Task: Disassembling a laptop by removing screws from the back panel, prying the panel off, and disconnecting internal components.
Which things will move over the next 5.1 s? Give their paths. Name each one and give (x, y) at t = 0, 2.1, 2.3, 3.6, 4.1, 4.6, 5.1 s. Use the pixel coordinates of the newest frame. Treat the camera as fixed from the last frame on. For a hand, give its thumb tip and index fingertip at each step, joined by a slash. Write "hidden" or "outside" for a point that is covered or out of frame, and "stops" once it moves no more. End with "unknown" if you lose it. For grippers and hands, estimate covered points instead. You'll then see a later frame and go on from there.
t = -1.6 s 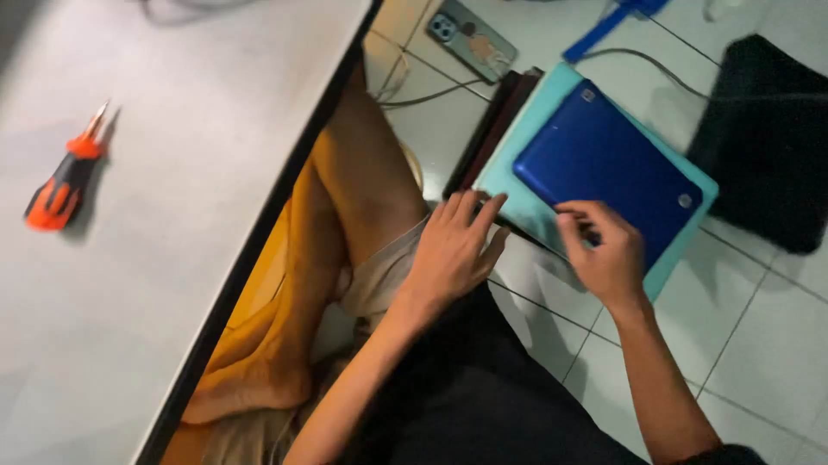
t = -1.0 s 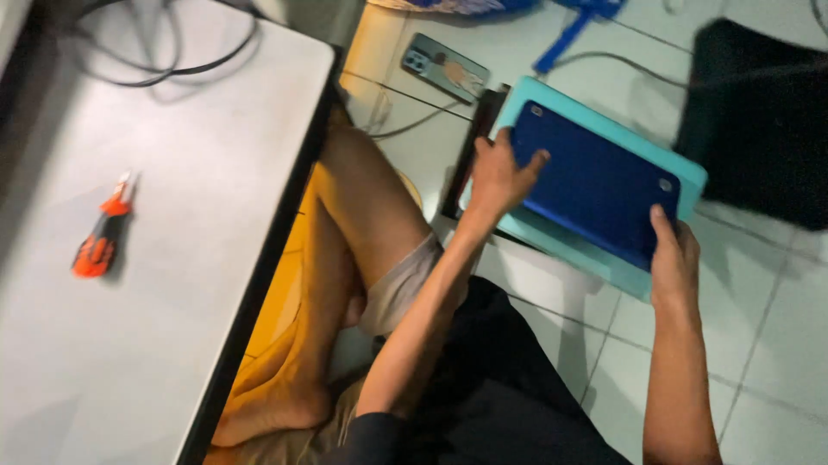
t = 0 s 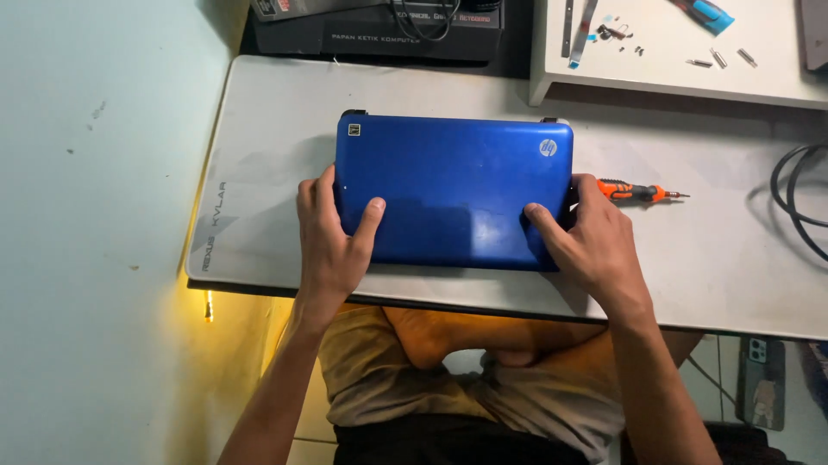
blue HP laptop: (454, 191) (497, 195) (479, 199) (475, 149) (476, 143) (484, 138) (474, 143)
orange and black screwdriver: (634, 192) (634, 192) (639, 186) hidden hidden hidden (620, 142)
left hand: (382, 199)/(338, 167) (425, 326)/(437, 314) (408, 258)/(360, 173) (414, 253)/(374, 176) (415, 251)/(376, 176) (466, 234)/(432, 159) (582, 226)/(561, 148)
right hand: (532, 208)/(563, 195) (638, 256)/(655, 200) (629, 202)/(628, 171) (530, 92)/(538, 62) unknown

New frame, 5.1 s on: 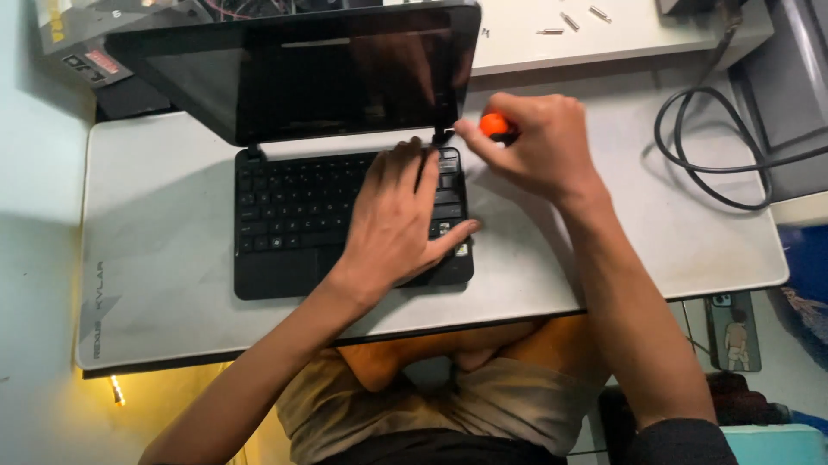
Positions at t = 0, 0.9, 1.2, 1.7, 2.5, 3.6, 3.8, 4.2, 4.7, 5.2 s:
blue HP laptop: (343, 161) (368, 158) (372, 158) (379, 159) (358, 171) (344, 174) (343, 172) (343, 169) (344, 171) (373, 181)
orange and black screwdriver: (498, 127) (452, 170) (460, 166) (458, 168) (485, 130) (462, 148) (459, 151) (460, 147) (464, 146) (496, 159)
left hand: (474, 222)/(432, 148) (321, 192)/(286, 163) (311, 198)/(285, 167) (310, 183)/(291, 153) (339, 195)/(303, 171) (453, 180)/(424, 144) (450, 178)/(424, 144) (449, 176)/(424, 143) (456, 183)/(428, 148) (355, 131)/(289, 109)
right hand: (463, 122)/(502, 139) (426, 169)/(447, 170) (434, 163)/(453, 167) (431, 165)/(453, 168) (466, 128)/(479, 143) (458, 160)/(467, 150) (457, 159)/(463, 148) (460, 159)/(465, 150) (462, 156)/(465, 147) (473, 175)/(495, 157)

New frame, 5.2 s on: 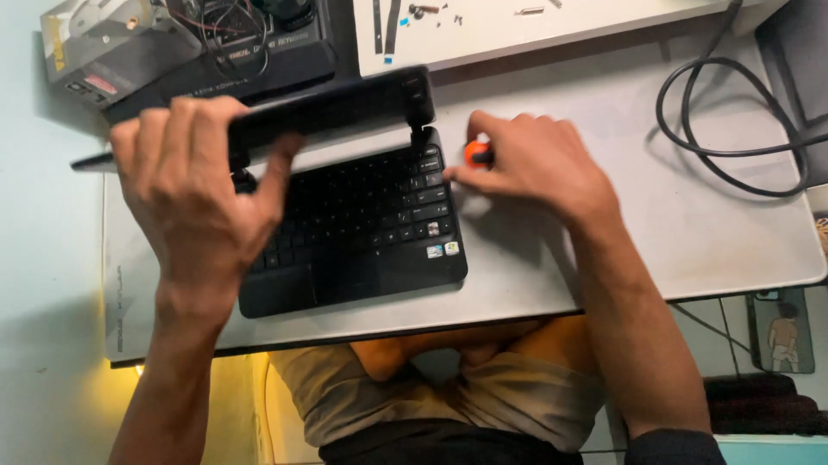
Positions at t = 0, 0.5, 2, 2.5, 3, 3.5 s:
blue HP laptop: (339, 187) (352, 222) (370, 229) stops
orange and black screwdriver: (480, 155) (497, 118) (488, 176) stops
left hand: (304, 142)/(242, 123) (367, 294)/(339, 264) (376, 185)/(370, 139) (386, 183)/(375, 136) stops
right hand: (454, 172)/(482, 151) (466, 120)/(490, 120) (463, 113)/(486, 115) outside outside outside

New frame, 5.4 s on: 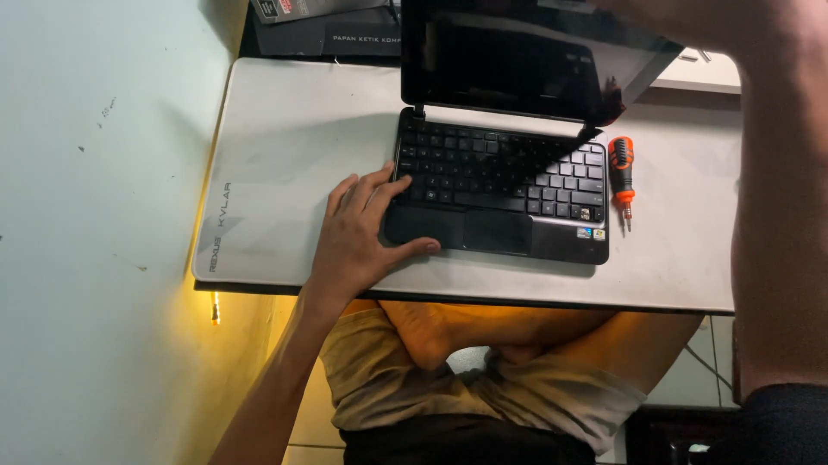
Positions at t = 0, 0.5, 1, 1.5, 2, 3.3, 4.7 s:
blue HP laptop: (502, 145) (501, 148) (495, 150) (495, 191) (495, 186) (464, 194) (475, 199)
black curved tweezers: hidden hidden hidden (558, 289) (682, 175) (674, 205) (674, 205)
left hand: (442, 249)/(409, 180) (439, 250)/(408, 183) (431, 249)/(390, 170) (438, 270)/(425, 181) (441, 244)/(451, 198) (483, 145)/(443, 126) (408, 124)/(413, 135)

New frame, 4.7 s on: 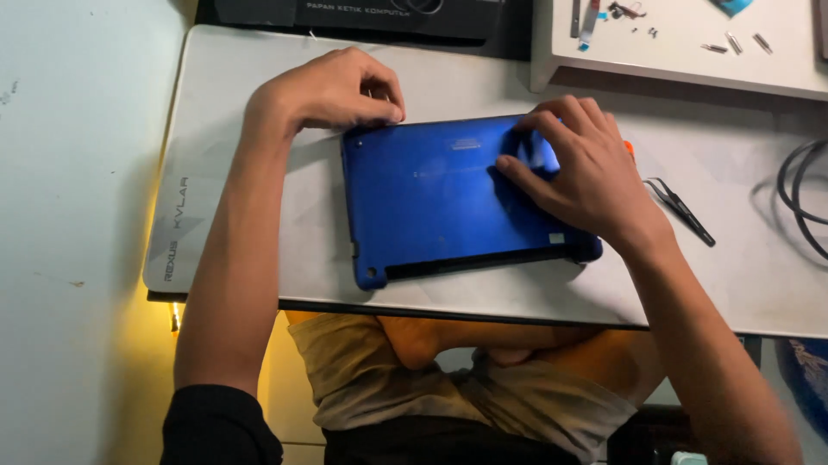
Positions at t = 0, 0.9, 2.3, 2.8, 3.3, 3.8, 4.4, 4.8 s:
black curved tweezers: (683, 213) (683, 213) (683, 213) (683, 213) (683, 213) (683, 213) (683, 151) (536, 110)
left hand: (395, 112)/(401, 125) (354, 132)/(368, 131) (356, 131)/(364, 137) (359, 133)/(373, 137) (364, 131)/(373, 137) (490, 123)/(471, 117) (504, 143)/(490, 121) (470, 131)/(426, 98)
right hand: (502, 161)/(522, 128) (402, 114)/(445, 123) (405, 119)/(452, 123) (400, 138)/(448, 127) (400, 125)/(450, 130) (624, 113)/(641, 131) (661, 155)/(665, 149) (523, 112)/(524, 119)

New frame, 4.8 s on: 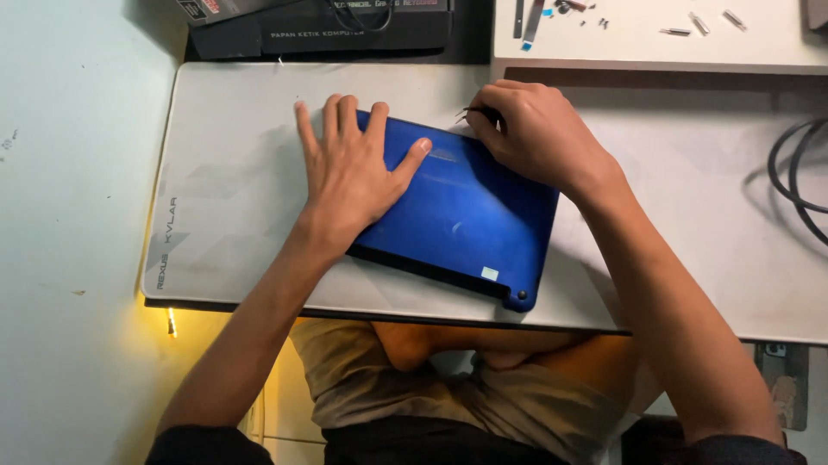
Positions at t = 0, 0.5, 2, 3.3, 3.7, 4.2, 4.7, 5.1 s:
blue HP laptop: (446, 207) (429, 204) (416, 201) stops
black curved tweezers: (486, 116) (485, 136) (483, 133) (500, 128) (468, 143) (466, 141) stops
left hand: (425, 141)/(385, 112) (416, 130)/(404, 106) (422, 127)/(411, 102) (443, 128)/(446, 120) (443, 131)/(446, 128) (450, 132)/(449, 130) (443, 131)/(448, 127) (442, 138)/(441, 135)
right hand: (474, 118)/(480, 125) (469, 137)/(475, 138) (467, 126)/(471, 139) (492, 117)/(497, 134) (476, 128)/(481, 147) (474, 128)/(484, 147) (472, 139)/(479, 150) (466, 134)/(467, 141)

